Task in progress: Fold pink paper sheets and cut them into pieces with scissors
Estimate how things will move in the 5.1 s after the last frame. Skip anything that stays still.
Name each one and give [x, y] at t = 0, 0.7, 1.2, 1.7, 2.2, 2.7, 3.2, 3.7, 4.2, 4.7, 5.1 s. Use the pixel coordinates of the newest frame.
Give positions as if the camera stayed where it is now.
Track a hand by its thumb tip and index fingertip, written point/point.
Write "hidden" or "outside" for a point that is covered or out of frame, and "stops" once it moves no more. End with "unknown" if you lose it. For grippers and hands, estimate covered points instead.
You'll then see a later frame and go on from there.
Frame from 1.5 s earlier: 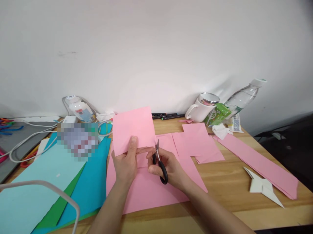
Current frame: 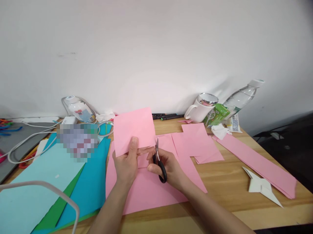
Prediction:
black-handled scissors: [157, 153] [157, 154] [159, 153] [159, 153] [160, 152] [160, 152] [161, 151] [163, 151] stops
small pink paper square: [134, 131] [135, 131] [137, 132] [137, 132] [139, 132] [139, 133] [140, 133] [142, 134] stops
left hand: [136, 140]/[133, 134] [138, 140]/[138, 138] [139, 140]/[140, 140] [140, 140]/[142, 139] [142, 141]/[145, 141] [142, 140]/[142, 141] [142, 141]/[142, 139] [144, 141]/[142, 135] [145, 141]/[144, 139] stops
right hand: [147, 170]/[152, 163] [146, 170]/[152, 163] [146, 169]/[151, 160] [146, 167]/[153, 163] [147, 167]/[152, 159] [147, 165]/[152, 160] [148, 164]/[154, 161] [150, 162]/[155, 154] [151, 160]/[158, 156] [152, 158]/[156, 150] [151, 161]/[155, 153]

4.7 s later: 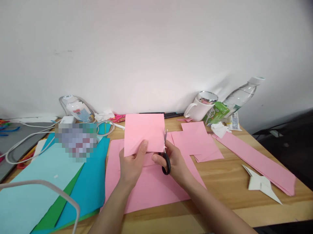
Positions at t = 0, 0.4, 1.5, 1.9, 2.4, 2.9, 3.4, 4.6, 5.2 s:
black-handled scissors: [165, 150] [164, 151] [165, 150] [165, 150] [165, 152] [176, 142] [188, 134] [181, 138] [191, 135]
small pink paper square: [144, 134] [142, 133] [144, 134] [144, 134] [144, 134] [145, 133] [164, 128] hidden hidden
long creased pink paper sheet: [148, 157] [148, 157] [148, 157] [148, 157] [148, 157] [148, 157] [148, 157] [151, 151] [152, 144]
left hand: [146, 141]/[145, 136] [144, 141]/[144, 137] [146, 141]/[146, 139] [146, 141]/[147, 141] [146, 141]/[146, 142] [147, 142]/[144, 135] [149, 143]/[144, 132] [161, 165]/[153, 140] [145, 148]/[154, 144]
right hand: [151, 158]/[155, 149] [150, 161]/[154, 152] [152, 157]/[154, 150] [152, 154]/[155, 152] [152, 155]/[157, 154] [162, 142]/[164, 137] [179, 136]/[177, 130] [170, 140]/[172, 135] [180, 134]/[180, 133]

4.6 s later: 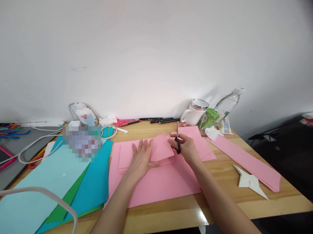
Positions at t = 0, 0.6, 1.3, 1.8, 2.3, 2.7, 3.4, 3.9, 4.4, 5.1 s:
black-handled scissors: [178, 140] [186, 136] [175, 147] [199, 139] [181, 138] [178, 140] [178, 139] [173, 144] [181, 147] [185, 145]
long creased pink paper sheet: [151, 150] [151, 143] [151, 141] [162, 133] [150, 132] [146, 136] [126, 132] [138, 136] [157, 127] [160, 126]
left hand: [160, 165]/[153, 142] [145, 148]/[153, 144] [147, 146]/[153, 145] [130, 139]/[134, 135] [149, 140]/[148, 135] [149, 140]/[148, 137] [128, 134]/[125, 130] [134, 135]/[136, 132] [142, 137]/[154, 137] [173, 159]/[175, 150]
right hand: [168, 141]/[170, 138] [176, 136]/[176, 135] [177, 143]/[168, 143] [192, 132]/[194, 129] [170, 139]/[173, 138] [168, 141]/[171, 137] [167, 140]/[170, 137] [161, 146]/[166, 145] [178, 144]/[176, 140] [176, 142]/[178, 142]

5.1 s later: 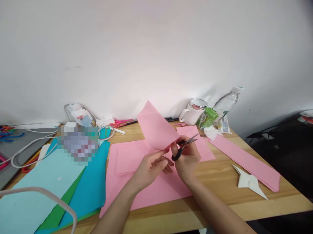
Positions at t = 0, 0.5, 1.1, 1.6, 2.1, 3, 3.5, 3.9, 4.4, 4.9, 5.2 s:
black-handled scissors: [183, 146] [163, 166] [156, 172] [159, 170] [150, 166] [152, 164] stops
long creased pink paper sheet: [156, 128] [142, 135] [120, 131] [119, 129] [123, 131] [129, 134] [128, 132] [129, 133] [128, 135] stops
left hand: [171, 161]/[173, 152] [142, 145]/[157, 142] [117, 137]/[125, 128] [109, 137]/[119, 126] unknown
right hand: [174, 144]/[176, 143] [165, 155]/[156, 157] [147, 188]/[146, 179] [160, 192]/[149, 178] [143, 189]/[142, 178] [147, 195]/[143, 169] [144, 180]/[147, 165] [146, 176]/[151, 163] [146, 177]/[151, 164] [145, 180]/[150, 164] [145, 180]/[150, 165]

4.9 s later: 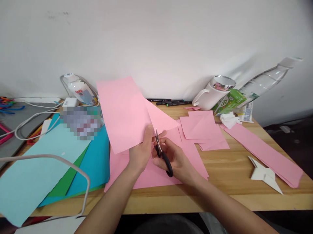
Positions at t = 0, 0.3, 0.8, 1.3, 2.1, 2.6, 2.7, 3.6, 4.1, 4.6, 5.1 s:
left hand: [155, 126]/[153, 128] [155, 124]/[154, 128] [157, 124]/[156, 133] [156, 124]/[157, 134] [151, 125]/[151, 129] [149, 126]/[154, 129] [149, 126]/[152, 127] [149, 126]/[149, 125] [148, 126]/[148, 124] [150, 127]/[149, 125] [151, 127]/[151, 126]
right hand: [152, 166]/[157, 148] [151, 165]/[156, 149] [151, 165]/[157, 150] [150, 165]/[156, 150] [150, 163]/[157, 150] [150, 162]/[157, 150] [150, 162]/[157, 150] [150, 162]/[157, 151] [150, 160]/[157, 152] stops

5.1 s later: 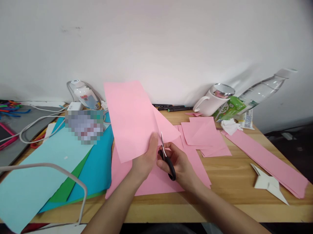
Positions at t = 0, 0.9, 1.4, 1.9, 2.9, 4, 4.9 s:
left hand: [154, 132]/[154, 131] [154, 133]/[156, 137] [158, 136]/[153, 131] [158, 137]/[153, 131] [159, 137]/[154, 134] [161, 137]/[158, 136] [161, 137]/[162, 141]

